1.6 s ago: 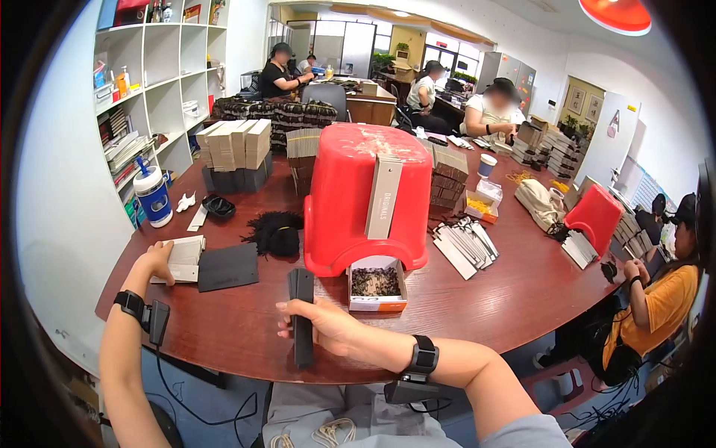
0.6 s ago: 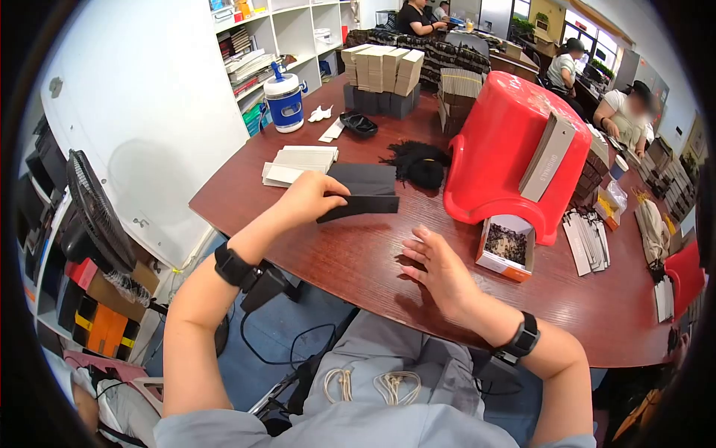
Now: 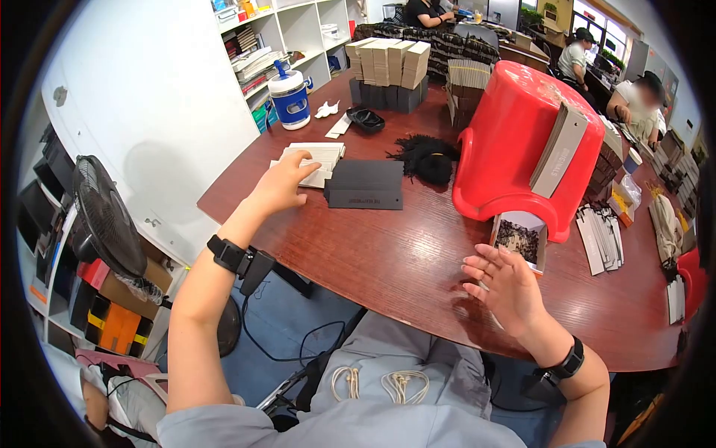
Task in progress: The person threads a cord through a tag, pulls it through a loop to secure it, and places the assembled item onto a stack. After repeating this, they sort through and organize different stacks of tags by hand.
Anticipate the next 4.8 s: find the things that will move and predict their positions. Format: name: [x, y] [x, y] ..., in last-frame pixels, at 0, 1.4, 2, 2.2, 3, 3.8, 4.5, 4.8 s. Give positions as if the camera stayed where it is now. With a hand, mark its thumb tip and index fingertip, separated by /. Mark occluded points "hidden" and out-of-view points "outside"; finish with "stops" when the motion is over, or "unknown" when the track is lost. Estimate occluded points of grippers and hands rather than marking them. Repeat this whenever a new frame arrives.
black cord: hidden hidden hidden [458, 220] [505, 266] [514, 207] [516, 218] [518, 218]
left hand: [306, 190]/[316, 168] [442, 207]/[456, 184] [435, 208]/[453, 184] [440, 209]/[453, 181] [498, 235]/[507, 249] [511, 213]/[517, 211] [519, 217]/[526, 217] [517, 219]/[522, 217]
right hand: [503, 249]/[479, 250] [474, 257]/[473, 258] [459, 216]/[467, 211] [460, 229]/[470, 228] [512, 283]/[519, 283] [517, 248]/[521, 243] [516, 251]/[520, 247] [532, 226]/[533, 228]

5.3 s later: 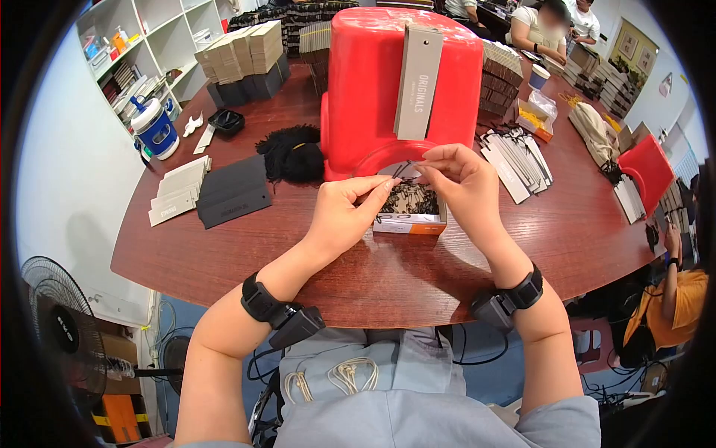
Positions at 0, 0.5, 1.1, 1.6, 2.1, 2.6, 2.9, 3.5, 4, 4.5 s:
black cord: [396, 176] [394, 173] [400, 188] [396, 176] [404, 184] [399, 177] [398, 177] [405, 199] [402, 213] [410, 206]
small dark safety pin: [413, 164] [411, 168] [405, 180] [416, 161] [416, 168] [412, 174] [413, 175] [426, 167] [406, 192] [415, 188]
left hand: [388, 185]/[395, 180] [386, 183]/[391, 172] [399, 188]/[408, 181] [389, 184]/[399, 179] [397, 188]/[406, 185] [388, 181]/[398, 177] [389, 182]/[397, 177] [400, 207]/[408, 190] [402, 208]/[412, 200] [398, 202]/[403, 203]
right hand: [423, 168]/[422, 161] [419, 176]/[426, 170] [410, 184]/[411, 174] [425, 168]/[420, 162] [423, 170]/[423, 167] [424, 173]/[417, 173] [424, 175]/[420, 168] [433, 166]/[443, 155] [417, 189]/[432, 172] [423, 184]/[437, 167]

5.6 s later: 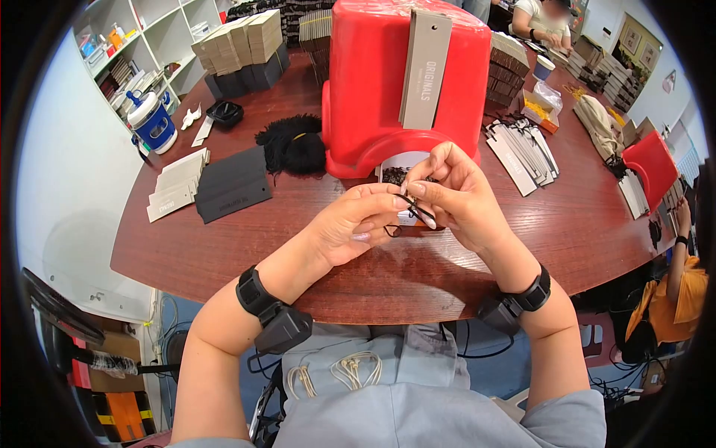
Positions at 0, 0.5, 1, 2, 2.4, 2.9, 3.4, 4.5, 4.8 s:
black cord: [408, 205] [409, 198] [403, 183] [395, 173] [401, 180] [402, 179] [405, 182] [405, 191] [403, 185]
small dark safety pin: [407, 192] [407, 183] [424, 178] hidden hidden hidden hidden hidden hidden
left hand: [400, 198]/[407, 200] [403, 192]/[410, 192] [394, 181]/[397, 179] [386, 173]/[389, 168] [394, 179]/[397, 176] [392, 179]/[399, 179] [393, 184]/[401, 176] [401, 194]/[408, 183] [399, 188]/[406, 185]
right hand: [419, 183]/[436, 168] [421, 182]/[439, 164] [433, 177]/[438, 144] [415, 190]/[409, 173] [418, 187]/[417, 179] [418, 187]/[419, 177] [413, 198]/[407, 181] [417, 187]/[420, 182] [414, 182]/[415, 174]

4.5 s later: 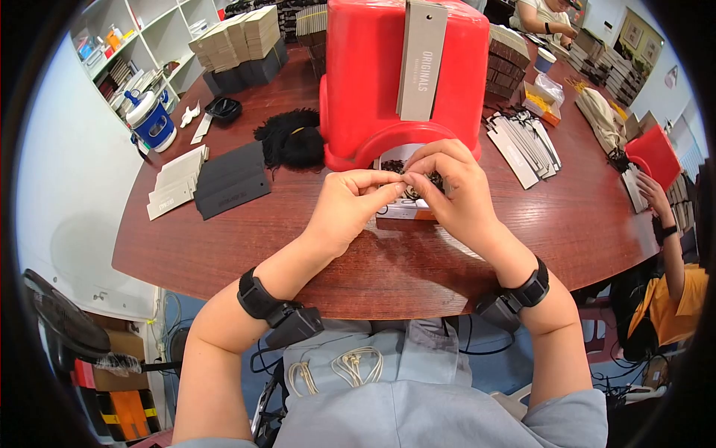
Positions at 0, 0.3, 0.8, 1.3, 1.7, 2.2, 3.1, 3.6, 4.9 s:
left hand: [399, 186]/[406, 176] [397, 180]/[403, 178] [394, 180]/[400, 171] [391, 176]/[399, 175] [387, 169]/[398, 174] [384, 168]/[393, 170] [400, 186]/[404, 179] [390, 173]/[402, 173] [397, 181]/[400, 166]
right hand: [415, 180]/[418, 175] [411, 175]/[412, 166] [414, 175]/[411, 169] [416, 180]/[416, 172] [416, 187]/[412, 172] [411, 184]/[406, 175] [413, 181]/[416, 166] [418, 183]/[416, 172] [412, 178]/[403, 177]

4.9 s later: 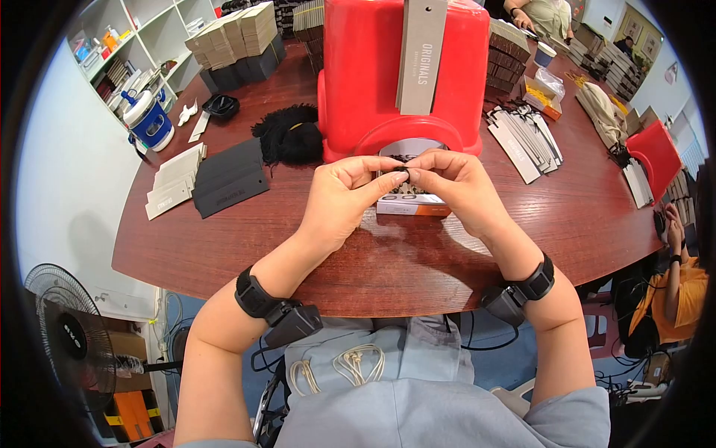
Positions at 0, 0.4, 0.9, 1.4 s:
right hand: [412, 173]/[403, 172] [413, 172]/[406, 172] [419, 174]/[420, 169] [417, 169]/[405, 170]

